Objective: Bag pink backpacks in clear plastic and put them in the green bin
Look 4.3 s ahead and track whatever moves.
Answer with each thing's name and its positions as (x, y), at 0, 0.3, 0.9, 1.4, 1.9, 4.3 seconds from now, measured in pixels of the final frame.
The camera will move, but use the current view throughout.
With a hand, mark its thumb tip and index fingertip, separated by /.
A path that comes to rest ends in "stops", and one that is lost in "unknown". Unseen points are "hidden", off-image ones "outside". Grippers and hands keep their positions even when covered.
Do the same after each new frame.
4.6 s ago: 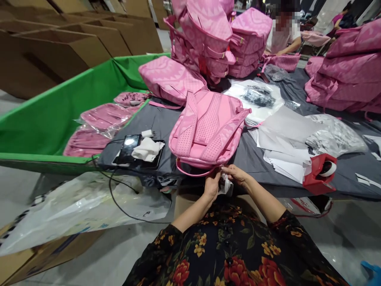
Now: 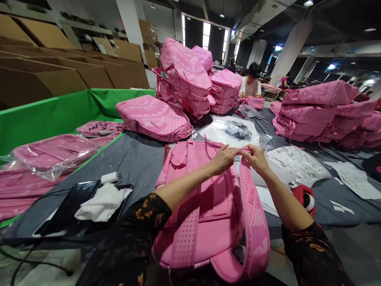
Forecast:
pink backpack: (207, 205) (207, 203) (199, 204) (197, 208) (201, 217) (207, 212)
left hand: (230, 154)/(239, 149) (226, 161)/(226, 166) (196, 177)/(190, 187) (185, 140)/(183, 143) (191, 160)/(188, 151) (212, 171)/(209, 159)
right hand: (240, 151)/(243, 154) (239, 144)/(242, 144) (206, 149)/(207, 141) (206, 152)/(206, 145) (207, 160)/(207, 155) (182, 155)/(179, 153)

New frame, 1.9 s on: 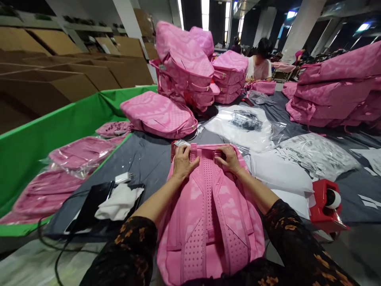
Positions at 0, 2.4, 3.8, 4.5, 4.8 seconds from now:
pink backpack: (211, 214) (217, 208) (206, 175) (211, 201) (209, 202)
left hand: (197, 156)/(194, 148) (220, 166)/(217, 154) (215, 184)/(215, 184) (217, 203)/(211, 185) (215, 171)/(214, 159)
right hand: (214, 156)/(214, 151) (188, 151)/(185, 149) (204, 203)/(201, 204) (214, 170)/(209, 162) (216, 162)/(216, 158)

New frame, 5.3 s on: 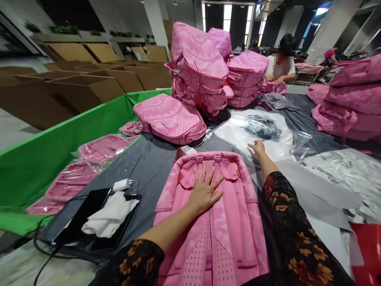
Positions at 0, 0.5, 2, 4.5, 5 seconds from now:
pink backpack: (211, 218) (211, 216) outside stops
clear plastic bag: (262, 133) hidden (204, 208) (203, 231) (209, 269)
left hand: (221, 191)/(223, 176) (221, 191)/(223, 176) (194, 213)/(183, 190) (125, 257)/(135, 253) outside

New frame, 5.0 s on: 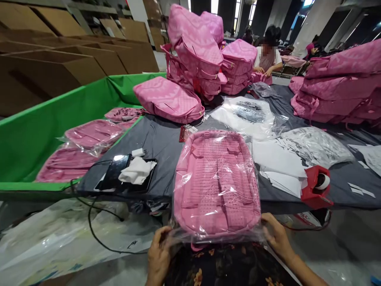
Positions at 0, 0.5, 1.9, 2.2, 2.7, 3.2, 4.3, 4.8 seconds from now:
pink backpack: (217, 184) (215, 169) (213, 144) stops
clear plastic bag: (217, 189) (215, 172) (212, 152) (213, 153) (213, 155) (214, 157) (218, 157) (221, 152)
dark tag with barcode label: hidden hidden hidden hidden (239, 204) (242, 213) hidden hidden
left hand: (174, 239)/(175, 236) (191, 201)/(193, 206) unknown
right hand: (262, 229)/(258, 227) (247, 203)/(248, 207) (220, 172)/(220, 168) (235, 183)/(243, 167) (248, 194)/(244, 189) (242, 206)/(239, 204) (258, 203)/(258, 192) (263, 167)/(257, 157)

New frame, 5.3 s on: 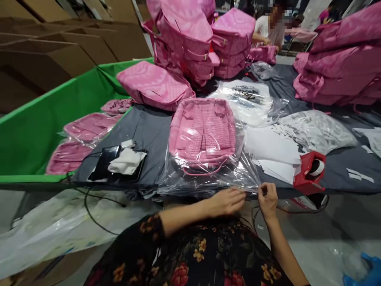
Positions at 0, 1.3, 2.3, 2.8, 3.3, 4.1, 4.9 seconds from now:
right hand: (261, 186)/(259, 189) (249, 178)/(253, 181) (254, 176)/(255, 179) (257, 187)/(255, 188) (258, 166)/(256, 169) (262, 166)/(259, 169) (262, 161)/(263, 165)

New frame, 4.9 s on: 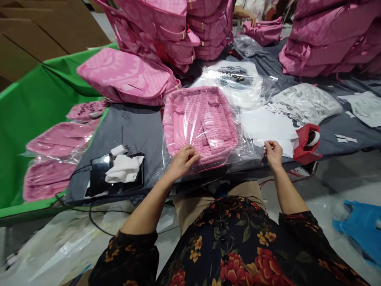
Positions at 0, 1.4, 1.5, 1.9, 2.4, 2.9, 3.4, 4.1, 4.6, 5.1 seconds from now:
left hand: (200, 154)/(195, 160) (200, 155)/(196, 161) (199, 154)/(196, 160) (199, 154)/(196, 158) (194, 159)/(191, 159) (183, 159)/(179, 162) (182, 158)/(178, 161) (182, 158)/(178, 161) (182, 157)/(179, 160) (178, 153)/(176, 155)
right hand: (264, 141)/(265, 144) (282, 144)/(282, 155) (263, 144)/(264, 150) (216, 145)/(221, 138) (211, 157)/(222, 148) (279, 140)/(281, 142) (314, 146)/(320, 153) (274, 140)/(277, 150) (192, 149)/(192, 139) (183, 160)/(187, 150)

